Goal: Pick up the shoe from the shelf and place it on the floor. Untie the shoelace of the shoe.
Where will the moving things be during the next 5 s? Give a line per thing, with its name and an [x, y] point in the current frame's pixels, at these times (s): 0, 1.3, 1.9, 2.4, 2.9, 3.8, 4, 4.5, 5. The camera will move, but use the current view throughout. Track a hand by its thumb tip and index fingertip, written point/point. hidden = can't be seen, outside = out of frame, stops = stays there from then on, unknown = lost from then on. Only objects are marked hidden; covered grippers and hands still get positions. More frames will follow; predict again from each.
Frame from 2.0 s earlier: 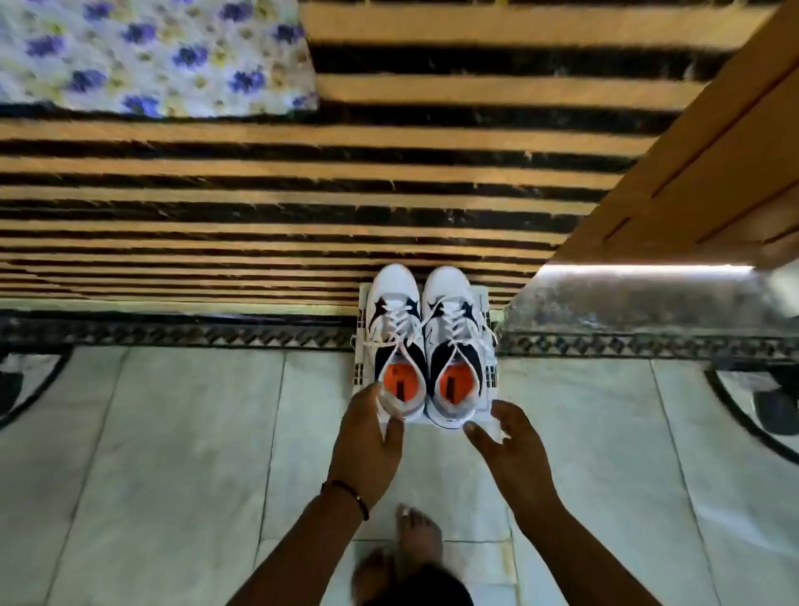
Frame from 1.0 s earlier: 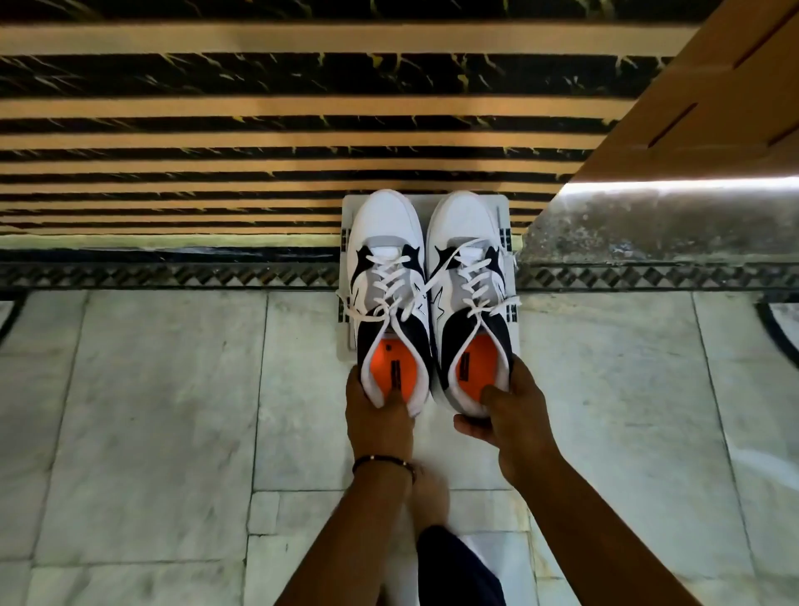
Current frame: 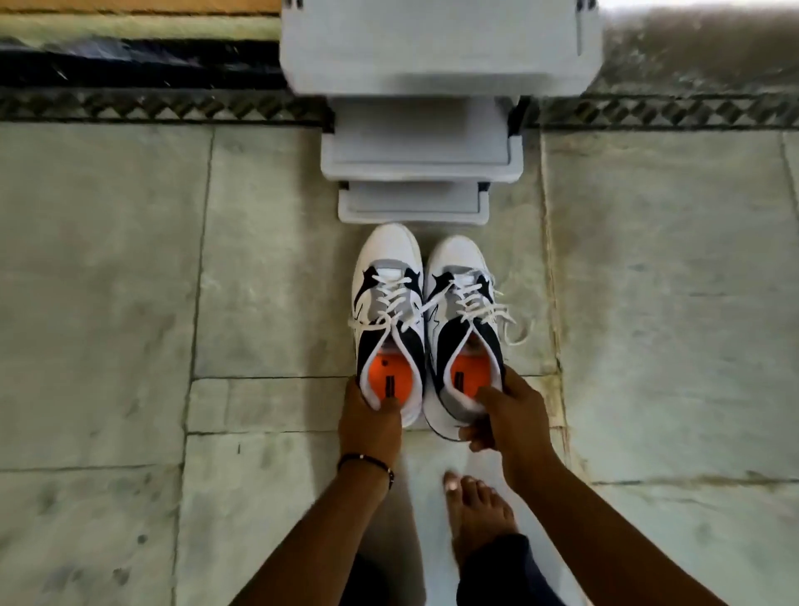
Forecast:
white and black sneaker with laces: [390, 325] [391, 343] [388, 345] [385, 342] [381, 341] [381, 341] [383, 338] [388, 325] [386, 330]
white and black sneaker with laces: [462, 335] [450, 347] stops
left hand: [395, 394]/[382, 369] [402, 345]/[382, 309] [357, 278]/[374, 268] [378, 256]/[392, 249] [382, 317]/[398, 299] [365, 245]/[368, 251] [345, 249]/[348, 254] [316, 290]/[306, 289] [378, 303]/[386, 293]
right hand: [478, 396]/[473, 374] [394, 333]/[388, 315] [397, 300]/[385, 298] [374, 270]/[365, 292] [381, 265]/[373, 281] [397, 247]/[390, 258] [409, 247]/[420, 261] [440, 278]/[456, 257] [396, 313]/[401, 319]

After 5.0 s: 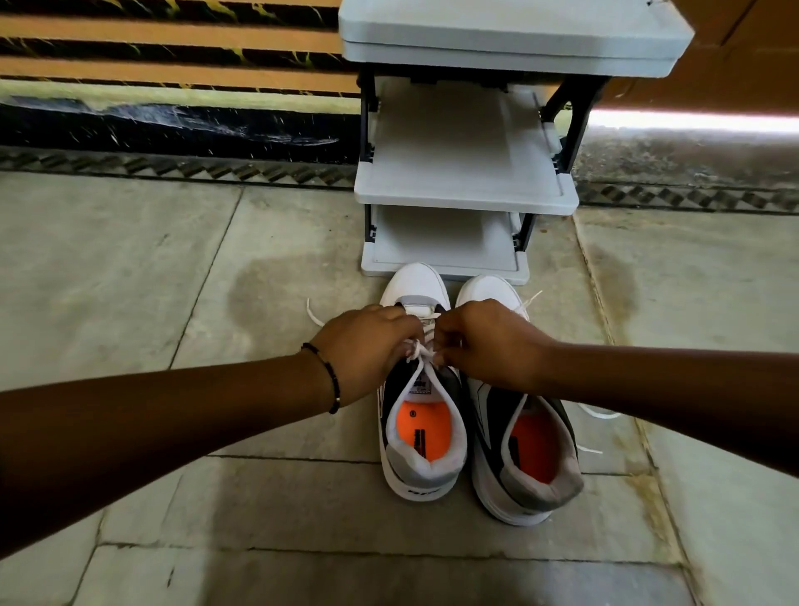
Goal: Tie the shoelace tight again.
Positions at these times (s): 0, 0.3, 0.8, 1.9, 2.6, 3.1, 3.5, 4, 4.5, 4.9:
left hand: [410, 339]/[420, 332] [380, 350]/[380, 363] [367, 351]/[363, 363] [401, 302]/[420, 301] [401, 321]/[410, 315] [432, 332]/[439, 329] [432, 326]/[435, 327] [425, 337]/[422, 317] [426, 333]/[431, 323] [426, 348]/[416, 313]
right hand: [435, 352]/[443, 359] [485, 355]/[477, 364] [483, 355]/[474, 364] [434, 298]/[410, 295] [424, 331]/[405, 317] [433, 330]/[421, 322] [436, 330]/[438, 328] [432, 329]/[424, 329] [430, 333]/[419, 331] [433, 349]/[432, 345]

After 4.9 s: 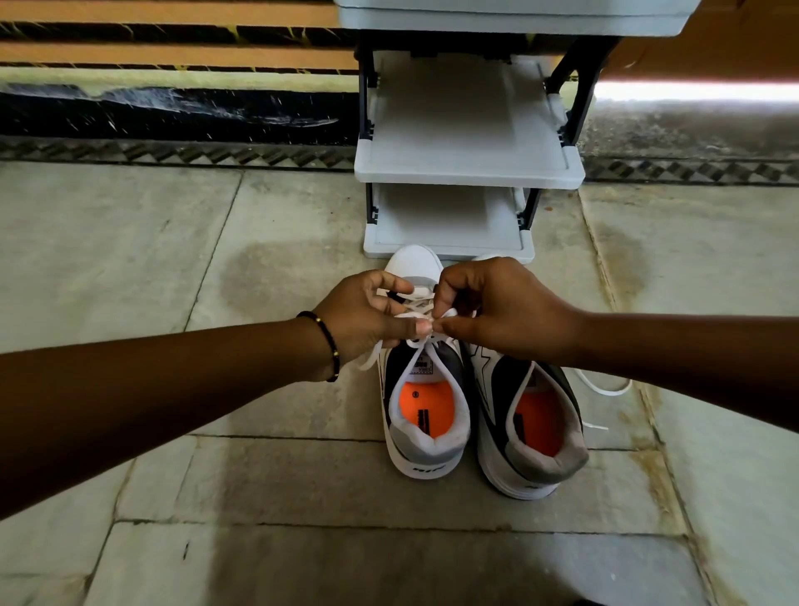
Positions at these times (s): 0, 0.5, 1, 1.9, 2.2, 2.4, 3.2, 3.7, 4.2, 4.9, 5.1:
left hand: [429, 326]/[418, 291] [429, 315]/[435, 310] [422, 288]/[432, 282] [369, 309]/[375, 306] [408, 322]/[411, 301] [434, 353]/[438, 338] [434, 343]/[437, 329] [421, 340]/[417, 330] [391, 333]/[385, 335] [433, 347]/[440, 334] [431, 341]/[437, 335]
right hand: [436, 326]/[435, 321] [442, 321]/[436, 321] [447, 314]/[446, 317] [491, 381]/[465, 353] [447, 357]/[452, 334] [420, 342]/[452, 346] [479, 346]/[475, 345] [429, 345]/[435, 330] [474, 346]/[461, 340] [435, 350]/[444, 353] [433, 355]/[449, 355]

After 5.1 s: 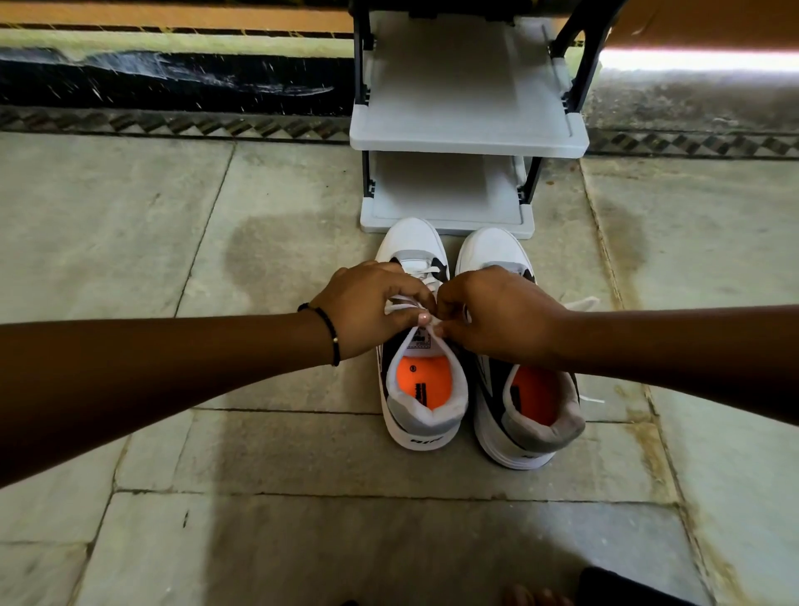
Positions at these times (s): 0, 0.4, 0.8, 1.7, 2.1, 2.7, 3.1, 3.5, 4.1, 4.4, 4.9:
white and black sneaker with laces: [419, 334] [422, 334] [426, 332] [450, 346] stops
white and black sneaker with laces: [514, 359] [514, 359] [514, 359] [530, 348] [532, 354] [543, 352] [540, 351] [546, 353] [539, 352] [539, 352] [546, 355]
left hand: [429, 313]/[435, 307] [430, 315]/[428, 305] [432, 311]/[431, 309] [541, 311]/[524, 303] [539, 293]/[523, 304] [533, 250]/[535, 273] [508, 284]/[510, 307] [541, 353]/[560, 339] [553, 307]/[528, 314] [553, 303]/[548, 325] [525, 252]/[534, 267]
right hand: [431, 327]/[447, 327] [451, 321]/[462, 319] [469, 317]/[469, 318] [558, 344]/[577, 349] [536, 324]/[532, 324] [531, 258]/[527, 282] [534, 280]/[549, 309] [530, 260]/[537, 300] [535, 260]/[550, 292] [536, 258]/[555, 287] [548, 246]/[558, 284]

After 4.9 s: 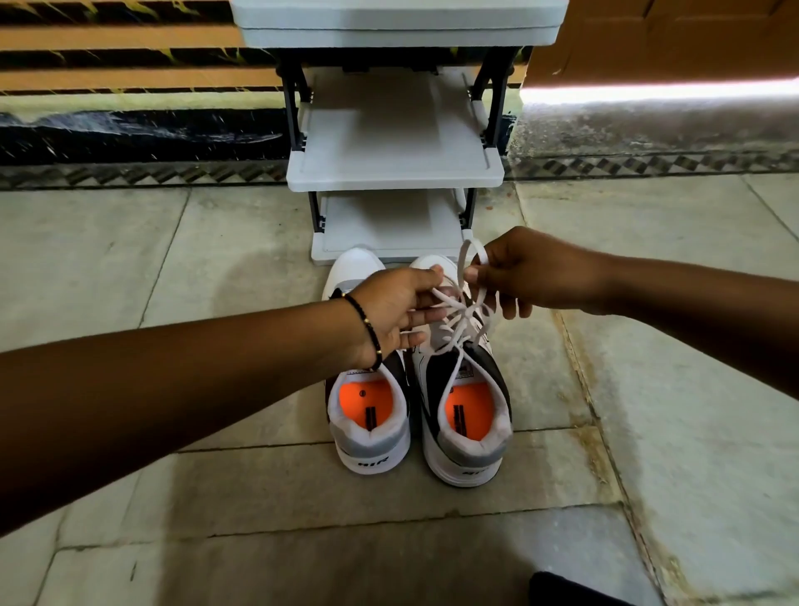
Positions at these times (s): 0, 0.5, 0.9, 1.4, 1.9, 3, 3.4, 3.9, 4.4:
left hand: [444, 275]/[451, 288] [373, 290]/[378, 300] [454, 344]/[452, 336] [435, 312]/[462, 310] [398, 322]/[417, 328] [430, 278]/[451, 290] [444, 295]/[470, 290] [464, 313]/[456, 297] [456, 308]/[441, 308]
right hand: [462, 268]/[474, 302] [499, 308]/[538, 333] [466, 351]/[469, 341] [476, 320]/[481, 336] [511, 337]/[510, 351] [466, 290]/[458, 295] [456, 297]/[443, 297] [481, 314]/[459, 301] [460, 320]/[460, 319]

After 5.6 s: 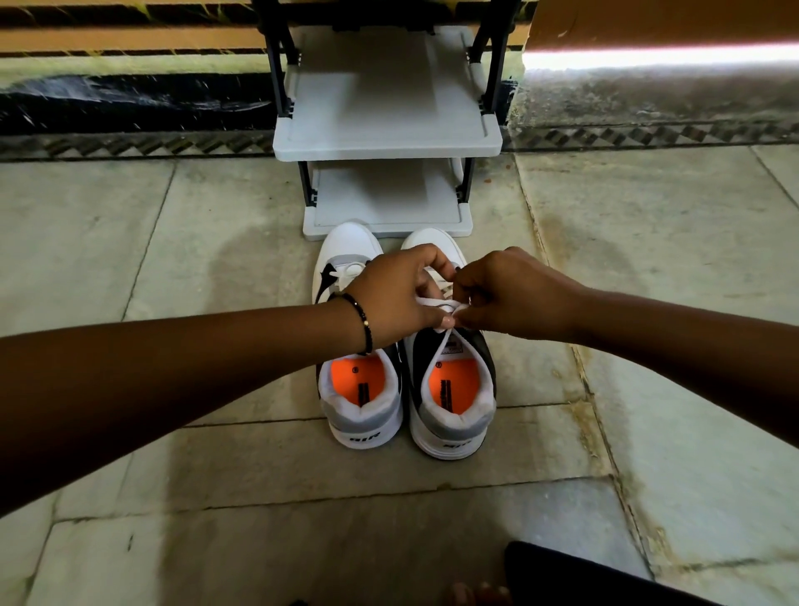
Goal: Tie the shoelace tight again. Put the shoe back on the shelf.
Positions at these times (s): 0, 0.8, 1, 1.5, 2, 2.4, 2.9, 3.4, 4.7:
white and black sneaker with laces: [357, 349] [357, 349] [357, 349] [357, 349] [357, 349] [357, 349] [350, 320] [346, 301] hidden
white and black sneaker with laces: [447, 342] [444, 342] [446, 341] [445, 343] [446, 344] [443, 344] [431, 321] [431, 315] outside
left hand: [456, 324]/[454, 281] [433, 298]/[452, 302] [429, 283]/[439, 286] [381, 288]/[397, 288] [380, 288]/[393, 284] [344, 258]/[303, 243] [357, 366]/[327, 303] [344, 366]/[319, 313] unknown
right hand: [453, 315]/[474, 316] [446, 294]/[461, 296] [456, 304]/[448, 285] [493, 338]/[473, 320] [498, 343]/[477, 324] [459, 377]/[479, 301] [439, 326]/[443, 299] [447, 337]/[458, 295] unknown

